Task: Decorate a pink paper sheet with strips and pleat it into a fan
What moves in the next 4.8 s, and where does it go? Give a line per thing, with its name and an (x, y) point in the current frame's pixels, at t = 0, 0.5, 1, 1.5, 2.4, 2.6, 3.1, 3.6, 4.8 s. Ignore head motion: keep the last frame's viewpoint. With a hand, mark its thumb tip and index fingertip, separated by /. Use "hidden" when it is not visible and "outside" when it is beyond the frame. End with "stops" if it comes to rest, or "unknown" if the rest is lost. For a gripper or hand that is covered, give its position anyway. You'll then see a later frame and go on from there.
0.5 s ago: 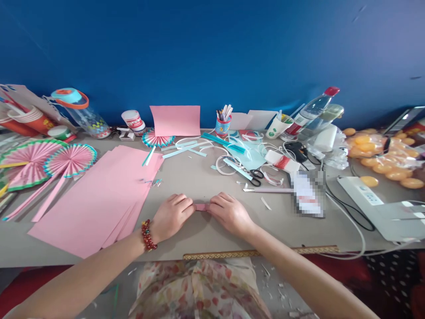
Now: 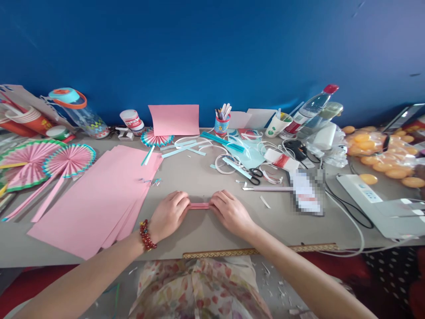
pleated pink paper with blue edge: (200, 206) (201, 205) (200, 206) (198, 202) (196, 198) (197, 200) (198, 201) (198, 198) (191, 168)
left hand: (189, 205)/(190, 208) (187, 207)/(187, 209) (180, 209)/(182, 211) (180, 200)/(181, 192) (187, 187)/(183, 190) (183, 178)/(182, 184) (186, 173)/(186, 182) (187, 169)/(187, 179) (201, 181)/(201, 187)
right hand: (211, 205)/(210, 207) (216, 206)/(216, 208) (220, 208)/(216, 209) (219, 204)/(216, 206) (210, 212)/(209, 210) (208, 212)/(208, 217) (206, 217)/(208, 220) (204, 215)/(208, 216) (267, 178)/(264, 174)

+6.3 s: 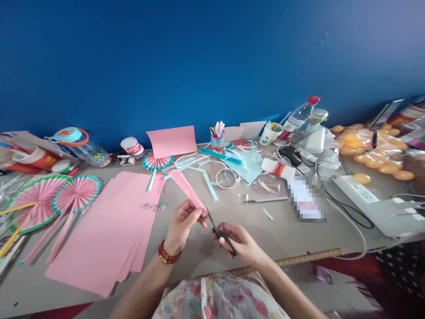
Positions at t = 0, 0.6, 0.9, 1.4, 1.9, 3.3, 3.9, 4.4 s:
right hand: (219, 236)/(218, 240) (217, 238)/(218, 243) (217, 240)/(221, 245) (217, 241)/(225, 246) (216, 241)/(228, 246) (214, 246)/(223, 251) (215, 246)/(225, 250) (215, 249)/(225, 253)

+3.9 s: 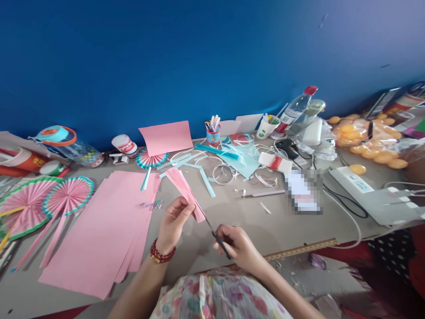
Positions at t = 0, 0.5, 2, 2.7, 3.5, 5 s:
pleated pink paper with blue edge: (187, 194) (186, 195) (190, 197) (191, 198) (190, 197) (185, 203)
left hand: (192, 205)/(190, 208) (192, 207)/(191, 208) (196, 210)/(196, 210) (198, 210)/(196, 207) (197, 210)/(195, 209) (187, 204)/(186, 200)
right hand: (212, 243)/(223, 246) (212, 247)/(222, 250) (211, 243)/(220, 246) (213, 244)/(222, 247) (213, 242)/(222, 246) (220, 255)/(224, 253)

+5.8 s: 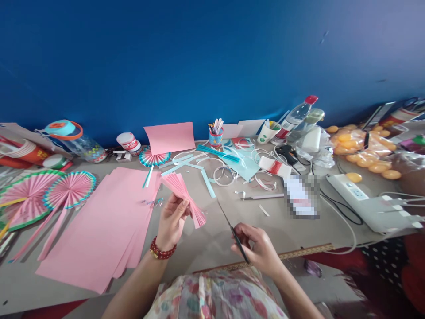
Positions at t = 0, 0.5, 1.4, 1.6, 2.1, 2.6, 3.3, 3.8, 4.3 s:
pleated pink paper with blue edge: (186, 198) (185, 199) (187, 202) (188, 202) (186, 201) (186, 201) (199, 210) (201, 213) (205, 217)
black-handled scissors: (234, 234) (227, 240) (227, 242) (227, 242) (226, 242) (229, 239) (219, 212) (215, 210) (214, 205)
left hand: (187, 200)/(186, 198) (188, 203)/(187, 199) (192, 208)/(191, 206) (192, 209)/(191, 207) (191, 209)/(190, 208) (191, 208)/(190, 207) (201, 214)/(200, 205) (200, 215)/(203, 205) (205, 217)/(207, 211)
right hand: (228, 244)/(238, 245) (227, 253)/(239, 250) (224, 253)/(237, 252) (225, 253)/(236, 251) (223, 254)/(236, 251) (228, 250)/(239, 249) (210, 222)/(214, 209) (217, 221)/(216, 211) (215, 218)/(215, 207)

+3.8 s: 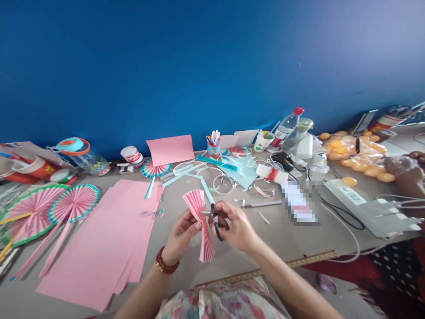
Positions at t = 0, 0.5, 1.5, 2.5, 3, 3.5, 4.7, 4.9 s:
black-handled scissors: (214, 218) (213, 214) (213, 212) (232, 250) (234, 251) (230, 246) stops
left hand: (200, 223)/(203, 213) (205, 225)/(207, 219) (204, 220)/(205, 221) (199, 220)/(199, 217) (198, 219)/(200, 219) (202, 222)/(200, 219) (202, 226)/(203, 225) (202, 226)/(204, 226)
right hand: (218, 229)/(216, 219) (215, 226)/(215, 215) (209, 223)/(214, 213) (229, 264)/(242, 259) (231, 266)/(244, 259) (227, 256)/(240, 252) (228, 256)/(242, 254) (228, 257)/(242, 255)

